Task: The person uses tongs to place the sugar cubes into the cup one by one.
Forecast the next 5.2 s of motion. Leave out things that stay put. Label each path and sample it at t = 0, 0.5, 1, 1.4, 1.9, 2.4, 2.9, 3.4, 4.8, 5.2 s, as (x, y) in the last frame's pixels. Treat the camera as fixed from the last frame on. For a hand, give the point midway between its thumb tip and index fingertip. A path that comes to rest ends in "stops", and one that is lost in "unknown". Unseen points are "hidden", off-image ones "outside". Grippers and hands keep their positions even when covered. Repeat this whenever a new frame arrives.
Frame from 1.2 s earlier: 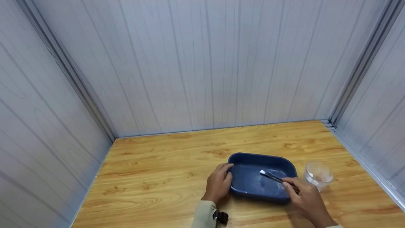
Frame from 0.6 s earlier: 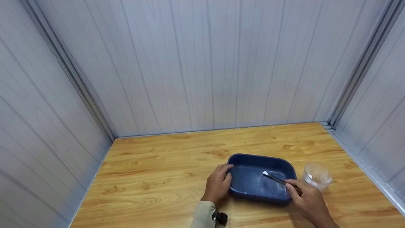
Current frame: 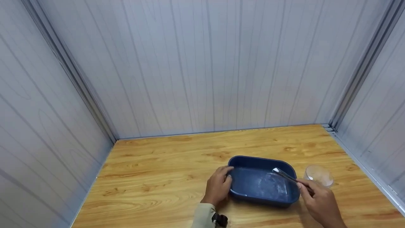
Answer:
metal tongs: (294, 180) (307, 179) (322, 180) (327, 181) (330, 182) (331, 185) (331, 185) (329, 184) (302, 193) (296, 202)
white sugar cube: (276, 170) (290, 168) (304, 167) (309, 168) (313, 169) (314, 172) (311, 178) stops
right hand: (295, 181) (311, 182) (326, 183) (332, 184) (334, 185) (336, 187) (335, 188) (333, 187) (308, 194) (301, 202)

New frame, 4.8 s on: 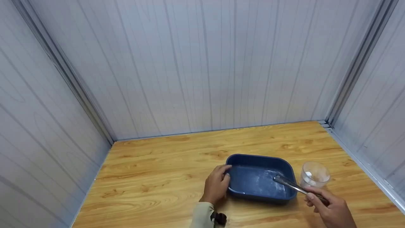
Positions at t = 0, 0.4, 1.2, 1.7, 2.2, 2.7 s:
metal tongs: (300, 189) (293, 198) (278, 222) (274, 223) (272, 223) (269, 225)
right hand: (305, 190) (299, 198) (282, 218) (278, 224) (276, 225) (273, 227)

